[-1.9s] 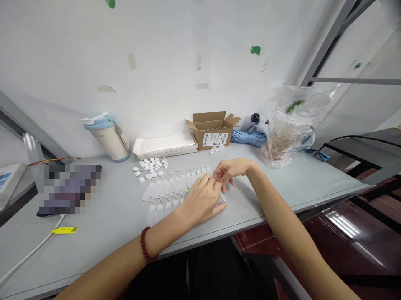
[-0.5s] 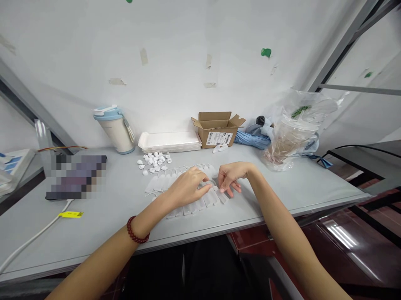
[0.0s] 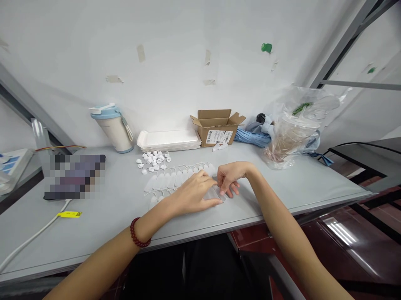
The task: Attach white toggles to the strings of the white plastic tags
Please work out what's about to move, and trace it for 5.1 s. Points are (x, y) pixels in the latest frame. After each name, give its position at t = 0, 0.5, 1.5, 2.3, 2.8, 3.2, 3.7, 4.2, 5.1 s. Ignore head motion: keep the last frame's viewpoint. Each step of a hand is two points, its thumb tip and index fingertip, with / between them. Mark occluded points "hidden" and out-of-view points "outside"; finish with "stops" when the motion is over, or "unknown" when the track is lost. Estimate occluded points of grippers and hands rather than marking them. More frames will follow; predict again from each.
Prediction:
white plastic tag with string: hidden hidden hidden hidden hidden (224, 146) (225, 146) (195, 157) (194, 157)
small white toggle: hidden hidden hidden hidden hidden (166, 147) (173, 149) (190, 154) (188, 155)
left hand: (222, 202)/(221, 193) (221, 197)/(219, 193) (171, 151)/(171, 153) (167, 155)/(170, 155) (169, 158)/(168, 163) (167, 149)/(170, 147) (176, 150)/(174, 149) (192, 154)/(190, 153) (190, 157)/(192, 157)
right hand: (220, 197)/(226, 195) (217, 196)/(224, 196) (215, 170)/(220, 176) (225, 153)/(215, 145) (225, 154)/(216, 148) (230, 153)/(224, 146) (230, 150)/(228, 146) (194, 160)/(192, 153) (195, 162)/(193, 154)

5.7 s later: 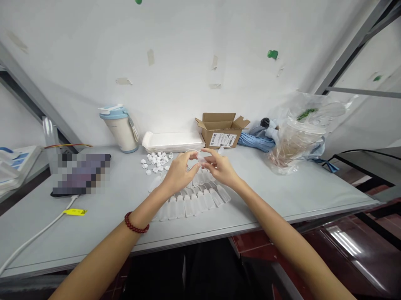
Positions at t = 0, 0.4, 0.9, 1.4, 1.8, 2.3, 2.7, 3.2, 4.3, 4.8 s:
white plastic tag with string: (202, 159) (201, 159) (200, 160) (202, 160) (208, 161) (229, 182) (234, 193) (231, 192) stops
white plastic tag with string: hidden hidden hidden hidden hidden hidden (221, 151) (221, 151) (196, 155) (193, 160)
small white toggle: (199, 159) (198, 158) (195, 158) (200, 156) (207, 154) (213, 166) (218, 175) (225, 186) hidden hidden
small white toggle: hidden hidden hidden hidden hidden hidden hidden hidden (179, 153) (187, 159)
left hand: (197, 164)/(200, 154) (197, 160)/(199, 157) (197, 159)/(197, 159) (198, 163)/(201, 163) (210, 167)/(212, 155) (234, 190)/(230, 179) (238, 199)/(230, 191) (199, 159)/(195, 166) (178, 155)/(181, 156) (187, 161)/(190, 162)
right hand: (203, 163)/(199, 150) (202, 164)/(199, 153) (202, 165)/(195, 155) (202, 164)/(200, 158) (207, 158)/(207, 156) (229, 179)/(228, 180) (231, 189)/(234, 191) (222, 173)/(229, 179) (200, 157)/(195, 152) (199, 161)/(192, 157)

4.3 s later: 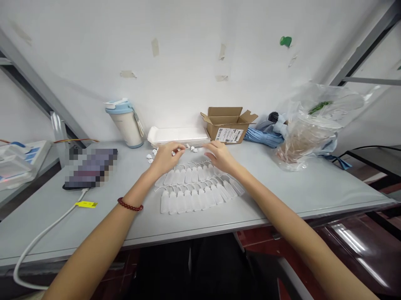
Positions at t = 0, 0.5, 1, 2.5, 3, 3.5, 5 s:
white plastic tag with string: (202, 150) (199, 155) (199, 156) (218, 145) (209, 149) (201, 157) (206, 162)
small white toggle: (185, 148) (193, 154) (195, 154) hidden hidden hidden hidden
small white toggle: hidden hidden hidden (196, 149) (201, 150) (196, 156) (201, 161)
left hand: (184, 150)/(187, 151) (193, 156)/(196, 157) (196, 157)/(196, 156) (195, 149)/(195, 150) (204, 152)/(200, 154) (198, 156)/(196, 162) (205, 161)/(202, 170)
right hand: (206, 152)/(200, 148) (206, 156)/(198, 152) (203, 159)/(198, 153) (217, 147)/(215, 142) (211, 153)/(209, 147) (204, 160)/(196, 156) (206, 149)/(204, 155)

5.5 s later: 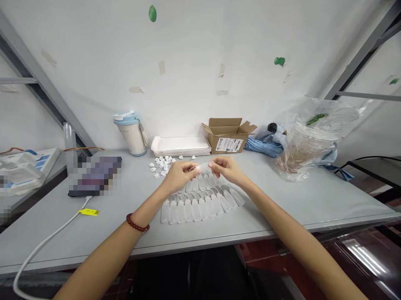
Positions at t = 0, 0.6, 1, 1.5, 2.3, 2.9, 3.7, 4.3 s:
white plastic tag with string: (206, 167) (206, 168) (207, 168) (206, 167) (211, 163) (222, 160) (231, 158) (226, 157)
small white toggle: (199, 168) (200, 167) (202, 168) (201, 166) (206, 166) (195, 158) (193, 161) (188, 161)
left hand: (202, 171)/(201, 171) (203, 164)/(199, 179) (206, 168)/(198, 176) (203, 163)/(203, 175) (207, 164)/(206, 174) (196, 160)/(195, 162) (193, 163)/(195, 160) (187, 163)/(190, 160)
right hand: (208, 164)/(210, 167) (207, 163)/(210, 169) (209, 161)/(216, 174) (211, 156)/(217, 174) (214, 155)/(214, 163) unknown

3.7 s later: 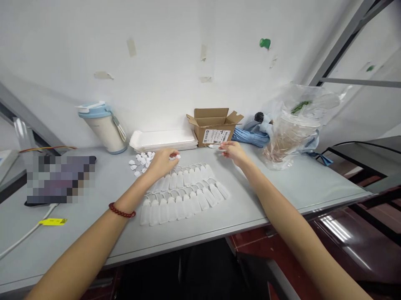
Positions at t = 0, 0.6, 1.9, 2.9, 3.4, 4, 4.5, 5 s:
white plastic tag with string: (219, 151) (214, 150) (211, 150) (210, 147) (212, 166) (210, 161) (189, 159) (189, 162)
small white toggle: (178, 156) (172, 156) (166, 154) (165, 152) (174, 154) (176, 155) (182, 155) (183, 160)
left hand: (178, 158)/(180, 155) (170, 159)/(175, 156) (166, 156)/(168, 153) (165, 155)/(168, 151) (175, 156)/(177, 154) (178, 156)/(180, 157) (186, 156)/(189, 158) (186, 160)/(187, 163)
right hand: (221, 148)/(221, 146) (218, 153)/(216, 150) (218, 153)/(213, 148) (213, 151)/(212, 144) (209, 166)/(221, 169) (208, 159)/(214, 164) (189, 166)/(192, 163) (191, 166)/(192, 165)

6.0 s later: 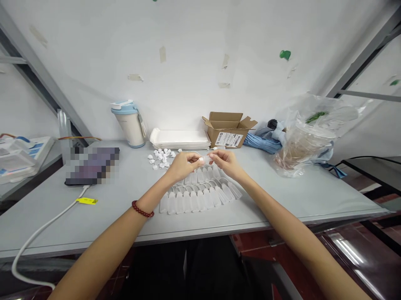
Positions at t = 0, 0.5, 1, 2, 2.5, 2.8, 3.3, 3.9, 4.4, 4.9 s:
white plastic tag with string: (206, 159) (207, 159) (207, 158) (209, 157) (209, 157) (206, 156) (216, 152) (198, 171) (197, 169) (216, 151)
small white toggle: (201, 159) (202, 159) (202, 157) (203, 157) (204, 157) (174, 152) hidden hidden hidden hidden
small white toggle: hidden hidden hidden hidden hidden hidden hidden (193, 171) (192, 170) (169, 159)
left hand: (205, 161)/(204, 165) (207, 160)/(204, 165) (207, 158)/(203, 165) (208, 159)/(205, 166) (208, 157)/(201, 169) (186, 154)/(187, 153) (167, 155)/(167, 155) (194, 172)/(193, 179) (192, 173)/(189, 181) (171, 160)/(172, 159)
right hand: (210, 154)/(208, 158) (209, 155)/(208, 157) (211, 154)/(209, 157) (212, 152)/(211, 159) (213, 151)/(213, 161) (212, 150)/(213, 160) (218, 148)/(218, 156) (201, 167)/(198, 170) (201, 167)/(200, 174) (219, 149)/(218, 153)

